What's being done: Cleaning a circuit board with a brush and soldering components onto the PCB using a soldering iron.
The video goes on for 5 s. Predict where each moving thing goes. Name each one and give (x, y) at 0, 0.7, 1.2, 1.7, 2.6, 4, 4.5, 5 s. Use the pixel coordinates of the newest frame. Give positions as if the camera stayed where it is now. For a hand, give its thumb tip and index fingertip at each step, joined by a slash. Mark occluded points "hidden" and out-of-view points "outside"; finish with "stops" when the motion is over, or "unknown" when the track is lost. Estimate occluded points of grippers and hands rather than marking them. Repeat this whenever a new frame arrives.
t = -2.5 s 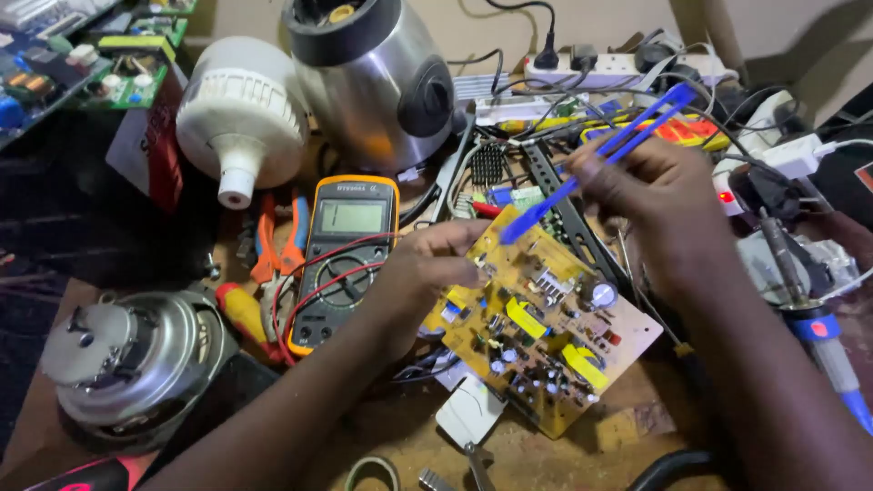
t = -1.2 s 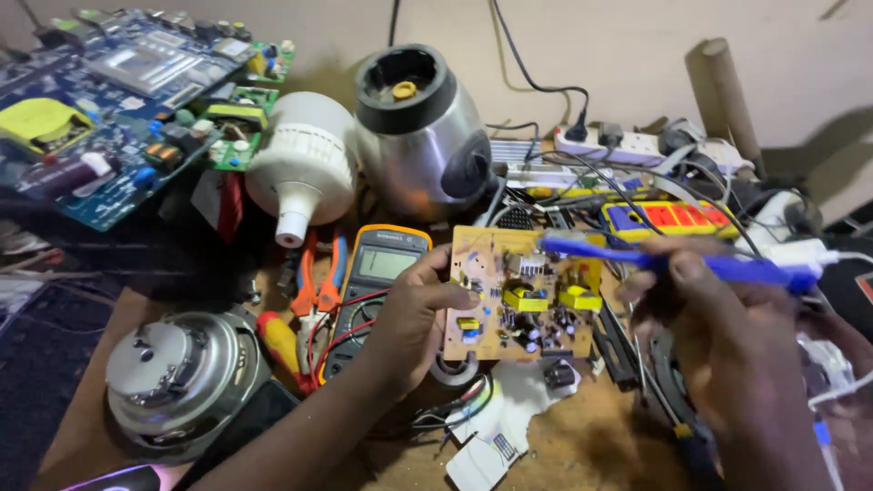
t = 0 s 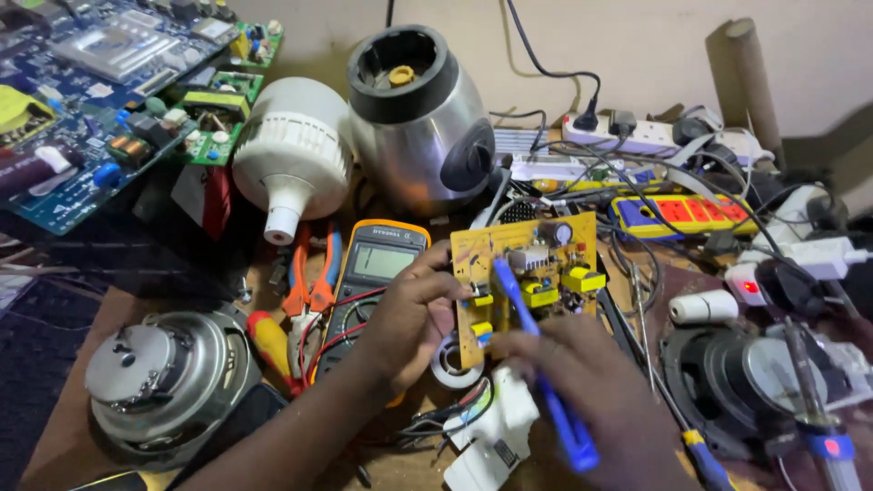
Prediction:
yellow and green circuit board: (529, 284) (539, 293) (545, 302) (534, 299) (536, 302) (540, 330) (551, 354) (553, 364)
blue toothbrush: (543, 360) (686, 234) (628, 280) (670, 235) (574, 308) (635, 294) (683, 266) (672, 269)
left hand: (469, 294)/(484, 254) (463, 279)/(491, 257) (478, 291)/(503, 277) (475, 284)/(501, 269) (468, 290)/(501, 262) (484, 320)/(508, 298) (489, 333)/(467, 333) (492, 339)/(498, 344)
right hand: (554, 404)/(494, 346) (679, 305)/(663, 263) (655, 326)/(655, 294) (698, 249)/(704, 235) (596, 323)/(593, 316) (666, 281)/(651, 278) (713, 247)/(683, 247) (700, 247)/(661, 260)

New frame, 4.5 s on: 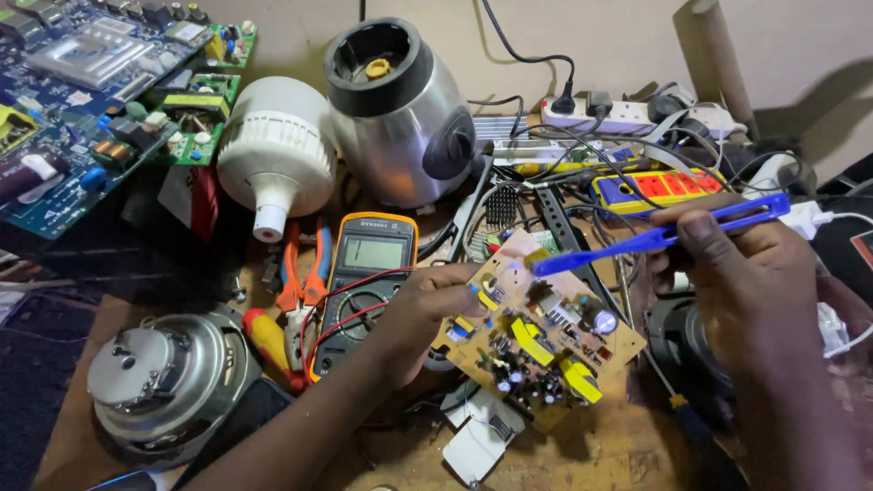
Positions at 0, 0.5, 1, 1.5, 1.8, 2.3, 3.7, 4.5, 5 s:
yellow and green circuit board: (540, 331) (543, 341) (545, 340) (547, 341) (544, 340) (544, 342) (541, 347) (530, 346) (535, 344)
blue toothbrush: (660, 239) (650, 243) (639, 259) (643, 259) (654, 255) (632, 271) (636, 265) (591, 297) (589, 291)
left hand: (481, 316)/(460, 317) (483, 321)/(490, 326) (481, 326)/(494, 328) (480, 327)/(488, 328) (482, 324)/(490, 328) (481, 327)/(502, 325) (481, 326)/(491, 330) (481, 319)/(504, 318) (478, 318)/(488, 326)
right hand: (687, 219)/(660, 221) (674, 220)/(640, 235) (659, 233)/(623, 248) (661, 231)/(633, 245) (672, 228)/(642, 237) (645, 247)/(621, 265) (656, 238)/(634, 252) (602, 275)/(582, 294) (598, 269)/(581, 282)

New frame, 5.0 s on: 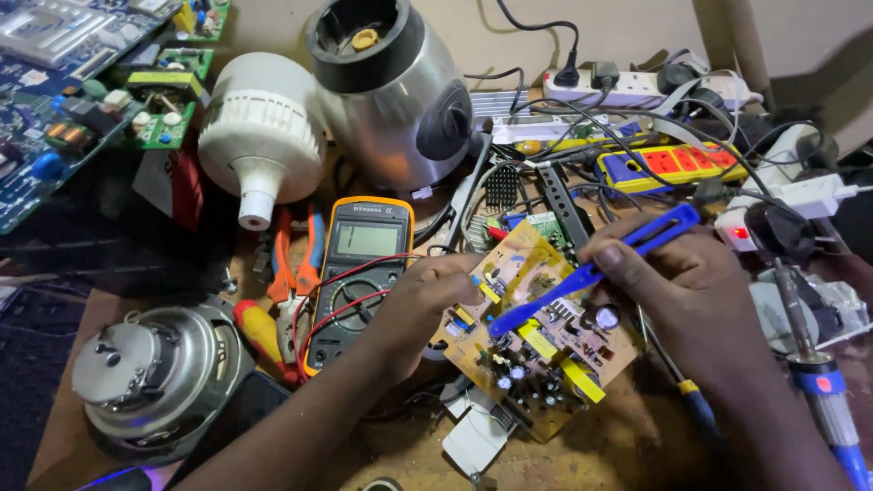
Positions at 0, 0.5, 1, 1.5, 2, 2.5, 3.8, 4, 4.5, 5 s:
yellow and green circuit board: (537, 329) (524, 277) (476, 228) (485, 240) (486, 243) (496, 247) (536, 262) (527, 260) stops
blue toothbrush: (595, 271) (694, 200) (624, 213) (629, 230) (627, 208) (620, 202) (604, 249) (573, 252) (584, 241) (585, 241)
left hand: (477, 303)/(488, 311) (458, 270)/(485, 239) (424, 267)/(433, 198) (431, 267)/(440, 196) (432, 271)/(448, 196) (437, 270)/(460, 211) (452, 286)/(495, 234) (458, 280)/(489, 231) stops
right hand: (605, 248)/(586, 262) (720, 180)/(701, 180) (658, 212)/(638, 206) (656, 226)/(654, 215) (661, 206)/(643, 203) (701, 229)/(676, 213) (626, 248)/(660, 232) (603, 255)/(633, 240) (619, 240)/(647, 230) (618, 239)/(645, 227)

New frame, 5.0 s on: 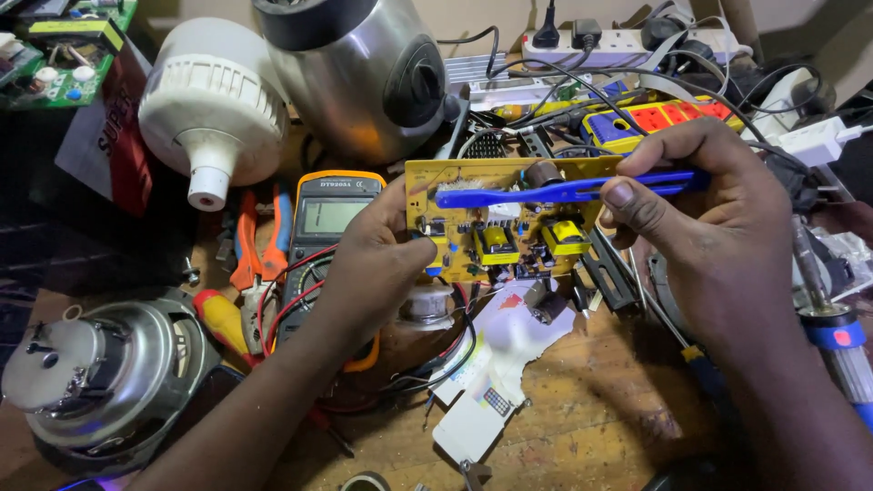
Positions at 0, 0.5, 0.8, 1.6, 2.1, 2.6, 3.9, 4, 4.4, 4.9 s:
blue toothbrush: (570, 191) (569, 190) (568, 192) (568, 193) (570, 192) (570, 192) (598, 175) (565, 202) (578, 208) (562, 210)
right hand: (607, 185)/(636, 168) (606, 182)/(635, 170) (606, 184)/(634, 174) (604, 180)/(632, 171) (602, 182)/(633, 170) (607, 186)/(629, 177) (652, 180)/(638, 177) (602, 192)/(620, 183) (613, 194)/(634, 179) (593, 203)/(615, 187)

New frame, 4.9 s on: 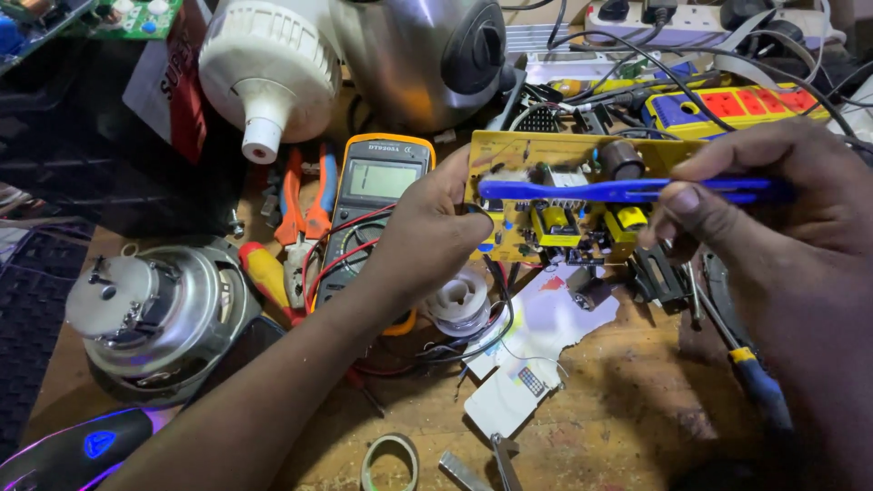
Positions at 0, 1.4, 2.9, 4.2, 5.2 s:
yellow and green circuit board: (570, 198) (537, 157) (606, 264) (597, 262) (606, 271)
blue toothbrush: (633, 191) (627, 287) hidden hidden hidden
left hand: (478, 232)/(528, 158) (455, 187)/(470, 136) (591, 281)/(597, 237) (572, 272)/(583, 228) (596, 286)/(611, 229)
right hand: (670, 186)/(698, 170) (583, 329)/(577, 296) (634, 213)/(649, 178) (638, 229)/(645, 196) (626, 237)/(631, 183)

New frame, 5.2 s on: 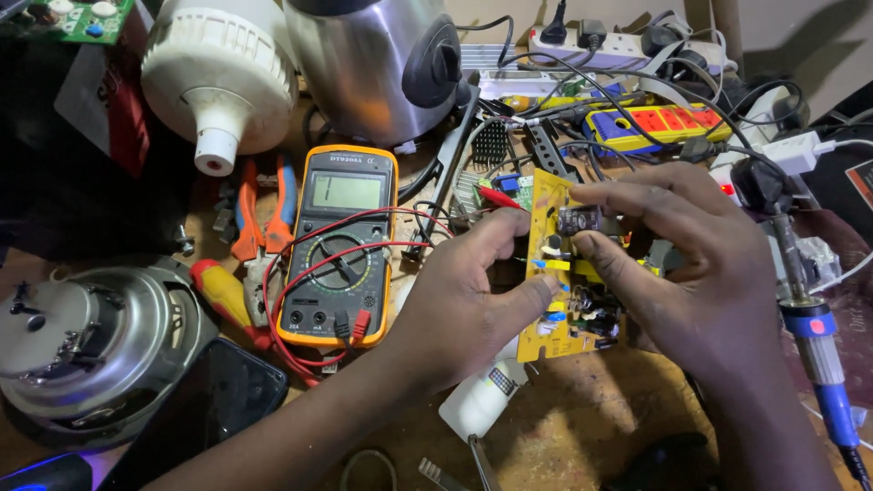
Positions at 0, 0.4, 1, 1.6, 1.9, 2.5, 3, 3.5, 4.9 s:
yellow and green circuit board: (565, 267) (566, 272) (565, 261) (609, 213) (581, 216) (543, 206) (542, 241) (550, 251) (538, 260)
left hand: (557, 280)/(566, 229) (564, 282)/(572, 227) (534, 280)/(559, 231) (469, 188)/(482, 187) (533, 248)/(531, 246) (460, 192)/(492, 209) (488, 205)/(473, 216) (492, 213)/(496, 212) (468, 200)/(469, 195)
right hand: (580, 235)/(582, 187) (582, 241)/(580, 202) (587, 244)/(592, 188) (595, 260)/(668, 209) (559, 243)/(608, 220) (509, 273)/(517, 201) (509, 294)/(497, 222) (514, 303)/(496, 247) (763, 342)/(816, 307)

